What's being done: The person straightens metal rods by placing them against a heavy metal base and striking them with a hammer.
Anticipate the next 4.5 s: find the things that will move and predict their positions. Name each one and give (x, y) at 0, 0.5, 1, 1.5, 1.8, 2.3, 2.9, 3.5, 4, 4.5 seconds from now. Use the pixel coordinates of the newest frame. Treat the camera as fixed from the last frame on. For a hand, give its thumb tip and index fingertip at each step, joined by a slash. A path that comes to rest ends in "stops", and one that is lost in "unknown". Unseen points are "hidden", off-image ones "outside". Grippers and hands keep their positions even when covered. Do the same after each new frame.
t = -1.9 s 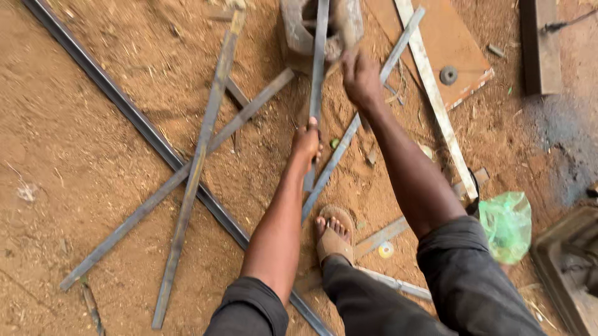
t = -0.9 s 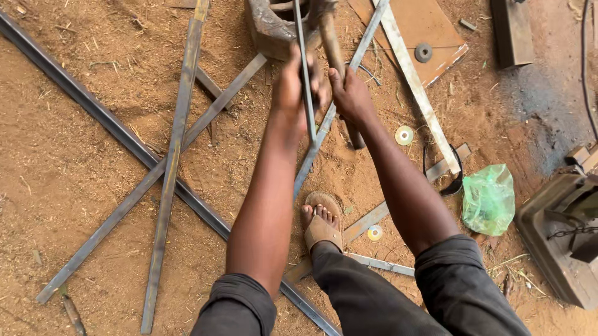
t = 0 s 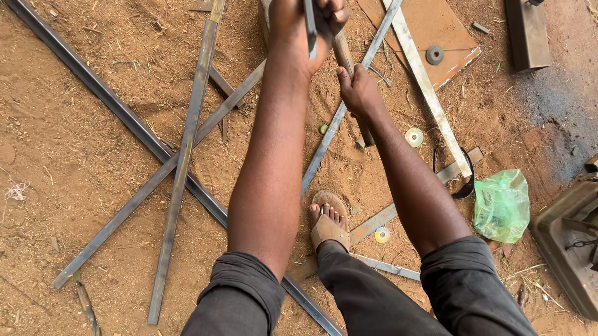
wooden-handled hammer: (344, 60) (346, 56) (356, 26) (330, 18) (354, 51) (355, 51) (349, 54) (332, 22) (326, 29) (333, 20)
flat grey steel bar: (302, 37) (300, 41) (296, 39) (296, 34) (303, 30) (322, 9) (295, 37) (304, 40) (300, 98) (304, 109)
right hand: (339, 69)/(347, 80) (345, 69)/(345, 79) (353, 40)/(353, 47) (330, 17)/(329, 35) (348, 58)/(350, 73) (350, 61)/(359, 74) (349, 65)/(349, 76) (331, 27)/(332, 43) (322, 36)/(330, 46) (327, 28)/(335, 38)

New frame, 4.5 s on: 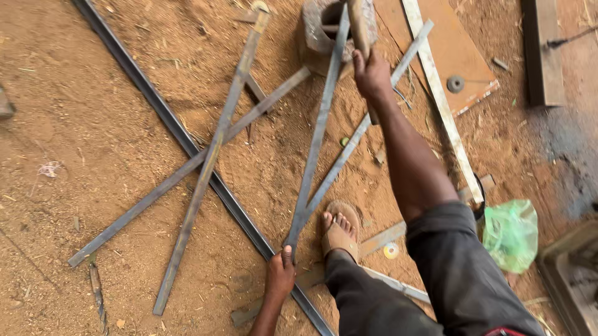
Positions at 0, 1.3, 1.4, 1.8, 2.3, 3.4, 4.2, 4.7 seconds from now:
wooden-handled hammer: (361, 39) (384, 142) (384, 142) (380, 72) (362, 46) (369, 75) (370, 75) (427, 29)
flat grey steel bar: (321, 121) (369, 48) (364, 53) (317, 104) (316, 116) (356, 54) (322, 81) (335, 45)
left hand: (288, 245)/(293, 264) (356, 25)/(380, 44) (352, 32)/(373, 52) (303, 166)/(306, 168) (300, 188)/(306, 204) (339, 30)/(366, 60) (316, 138)/(319, 151) (330, 72)/(332, 93)
right hand: (354, 47)/(360, 56) (366, 92)/(372, 83) (365, 91)/(372, 87) (377, 80)/(377, 91) (356, 47)/(358, 57) (359, 94)/(367, 90) (370, 86)/(369, 97) (445, 10)/(438, 12)

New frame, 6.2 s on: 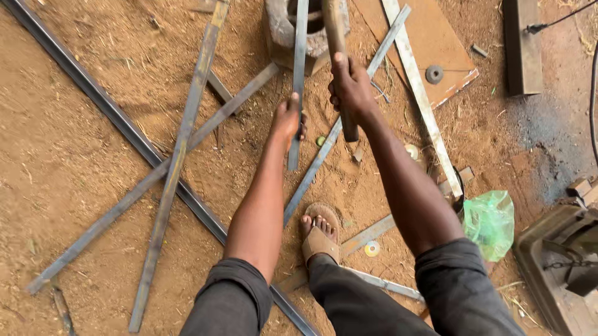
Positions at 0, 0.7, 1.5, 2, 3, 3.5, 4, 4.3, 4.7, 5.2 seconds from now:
wooden-handled hammer: (337, 49) (350, 68) (351, 71) (355, 84) (418, 193) (421, 197) (423, 204) (429, 219) (423, 218) (417, 207)
flat grey steel bar: (300, 51) (315, 40) (321, 40) (300, 72) (299, 85) (307, 97) (261, 104) (226, 110) (310, 71) (302, 62)
left hand: (295, 94)/(305, 110) (305, 26)/(324, 41) (313, 12)/(328, 26) (297, 127)/(304, 140) (266, 62)/(279, 31) (274, 44)/(281, 39) unknown
right hand: (337, 55)/(336, 72) (345, 80)/(352, 90) (346, 83)/(353, 93) (356, 98)/(351, 113) (417, 220)/(424, 213) (412, 217)/(414, 219) (421, 222)/(422, 221) (426, 229)/(427, 230) (418, 225)/(426, 222) (414, 217)/(427, 216)

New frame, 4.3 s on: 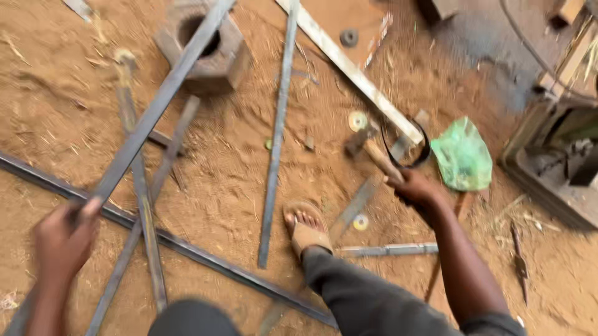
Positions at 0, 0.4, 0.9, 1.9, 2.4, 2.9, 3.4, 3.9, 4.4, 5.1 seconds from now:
wooden-handled hammer: (385, 166) (380, 168) (374, 158) (369, 138) (366, 138) (367, 141) (243, 40) (245, 21) (171, 8) outside
flat grey steel bar: (131, 149) (201, 72) (187, 67) (167, 79) (159, 26) (175, 67) (201, 125) (198, 122) (198, 135) (180, 96)
left hand: (99, 203)/(96, 214) (210, 97)/(204, 94) (214, 157)/(220, 165) (180, 122)/(203, 128) (148, 23)/(187, 41) (195, 108)/(209, 112) (216, 203)/(230, 214) (220, 224)/(231, 234) (220, 247)/(231, 258) (216, 226)/(219, 234)
right hand: (384, 177)/(389, 177) (375, 177)/(386, 170) (374, 169)/(387, 162) (365, 147)/(376, 145) (361, 147)/(374, 144) (366, 150)/(376, 150) (255, 81)/(256, 75) outside (155, 6)/(168, 5) outside

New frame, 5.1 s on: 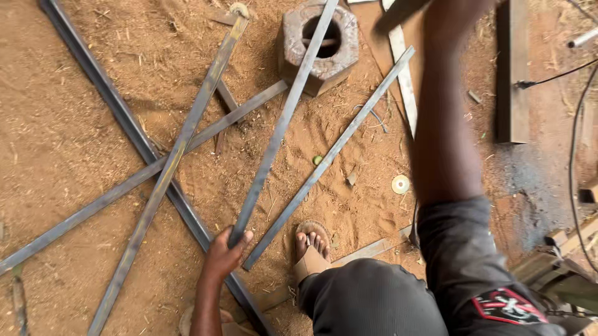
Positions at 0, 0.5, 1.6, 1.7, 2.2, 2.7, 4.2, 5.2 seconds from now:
wooden-handled hammer: (402, 11) (394, 6) hidden hidden (394, 42) (347, 93) (347, 35) (383, 37)
flat grey steel bar: (290, 107) (295, 103) (303, 103) (299, 106) (307, 85) (332, 78) (271, 127) (261, 124)
left hand: (251, 232)/(245, 240) (247, 224)/(237, 227) (258, 225)/(250, 233) (254, 221)/(246, 232) (271, 190)/(267, 191) (323, 102)/(331, 118) (215, 228)/(219, 251) (213, 209)/(204, 211)
right hand: (407, 5)/(400, 15) outside/(375, 12) outside outside (367, 49)/(372, 55) (335, 96)/(342, 99) (345, 52)/(361, 42) outside

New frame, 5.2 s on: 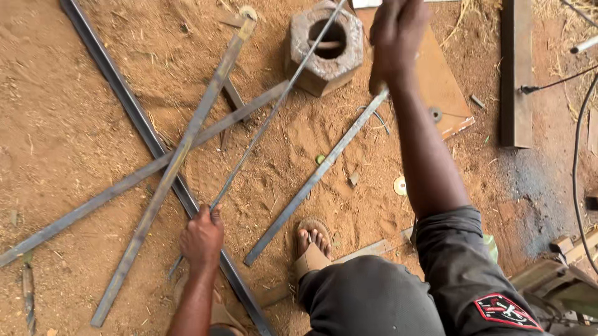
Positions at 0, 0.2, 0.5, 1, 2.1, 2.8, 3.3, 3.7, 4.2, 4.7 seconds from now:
wooden-handled hammer: (381, 42) (355, 46) (388, 41) (392, 37) (371, 37) (366, 61) (395, 184) (399, 200) stops
flat grey steel bar: (263, 126) (260, 133) (253, 145) (247, 145) (243, 134) (247, 148) (333, 158) (346, 162) stops
flat steel bar with yellowish marks: (175, 165) (175, 165) (175, 165) (175, 165) (175, 165) (175, 165) (175, 165) (175, 165) (177, 182) (156, 185)
left hand: (215, 208)/(206, 210) (213, 208)/(202, 212) (199, 228)/(189, 237) (190, 220)/(181, 229) (183, 225)/(169, 222) (187, 224)/(177, 225) (271, 216)/(264, 212) (274, 192)/(260, 190) (160, 244)/(145, 241) (140, 228)/(139, 231)
right hand: (378, 6)/outside (349, 33)/(361, 31) (385, 2)/(385, 18) (384, 2)/(383, 20) (360, 21)/(369, 27) (367, 51)/(361, 70) (393, 180)/(387, 192) (397, 196)/(392, 208) stops

